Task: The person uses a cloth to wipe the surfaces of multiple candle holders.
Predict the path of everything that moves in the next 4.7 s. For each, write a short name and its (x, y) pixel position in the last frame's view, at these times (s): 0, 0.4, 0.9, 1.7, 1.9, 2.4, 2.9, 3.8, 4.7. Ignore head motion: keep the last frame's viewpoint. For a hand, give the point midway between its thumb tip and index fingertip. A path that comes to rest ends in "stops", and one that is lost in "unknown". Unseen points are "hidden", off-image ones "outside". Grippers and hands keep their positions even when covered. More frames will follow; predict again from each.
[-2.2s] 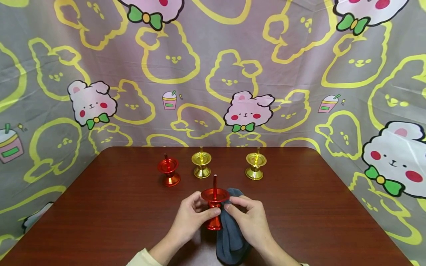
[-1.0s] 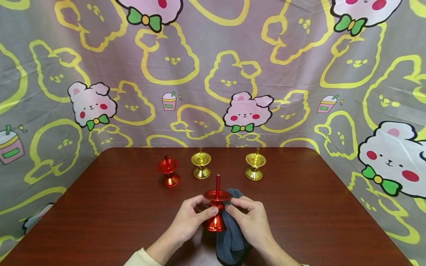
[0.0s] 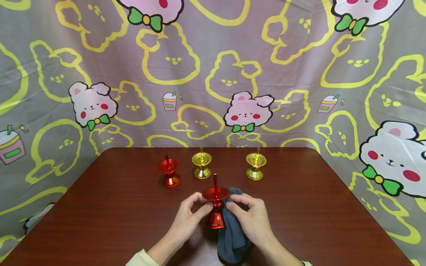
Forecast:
red metallic candle holder: (216, 205) (216, 205) (217, 208) (218, 205) (218, 205) (222, 198) (227, 182) (231, 165) (230, 164)
dark blue-gray cloth: (232, 229) (233, 228) (233, 229) (232, 232) (232, 232) (235, 231) (242, 232) (247, 230) (249, 235)
left hand: (213, 205) (214, 203) (219, 207) (221, 203) (221, 203) (223, 196) (228, 181) (231, 165) (247, 177)
right hand: (226, 202) (225, 202) (225, 202) (227, 207) (228, 206) (237, 206) (248, 212) (247, 217) (255, 218)

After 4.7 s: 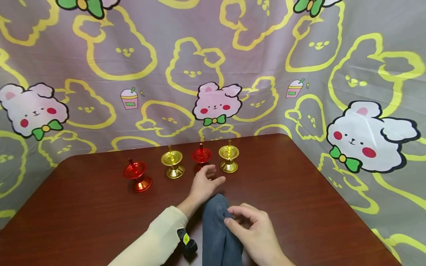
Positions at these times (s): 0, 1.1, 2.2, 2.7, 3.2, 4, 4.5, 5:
gold metallic candle holder: (229, 158) (230, 160) (180, 207) (186, 221) (184, 222) (182, 223) (182, 224) (184, 227)
dark blue-gray cloth: (219, 235) (231, 228) (214, 228) (210, 223) (206, 222) (202, 226) stops
left hand: (219, 172) (233, 159) (183, 203) (189, 218) (186, 222) (187, 222) (188, 224) (190, 225)
right hand: (225, 217) (236, 216) (211, 198) (204, 195) (197, 202) (192, 218) (190, 224) (196, 219)

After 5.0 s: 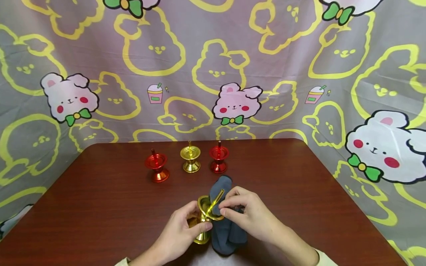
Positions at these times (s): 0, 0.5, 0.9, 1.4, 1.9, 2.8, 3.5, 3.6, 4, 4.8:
gold metallic candle holder: (206, 219) (209, 228) (207, 220) (208, 218) (212, 222) (210, 214) (209, 216) (207, 217) (208, 216) (207, 209)
dark blue-gray cloth: (226, 220) (225, 220) (226, 222) (226, 229) (229, 228) (233, 234) (229, 234) stops

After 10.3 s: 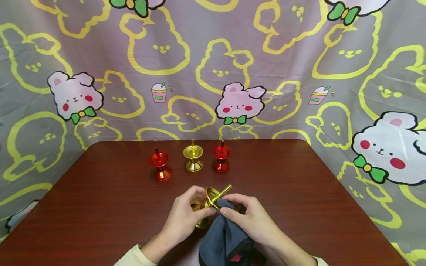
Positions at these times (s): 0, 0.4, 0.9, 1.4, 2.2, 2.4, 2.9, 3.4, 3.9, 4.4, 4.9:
gold metallic candle holder: (207, 206) (208, 201) stops
dark blue-gray cloth: (225, 235) (224, 228) (226, 222) (228, 222) (232, 221) (233, 220) (232, 221) stops
left hand: (212, 204) (209, 196) (207, 190) (210, 196) (209, 201) (210, 201) (212, 197) (208, 197) stops
right hand: (220, 206) (227, 195) (226, 190) (222, 194) stops

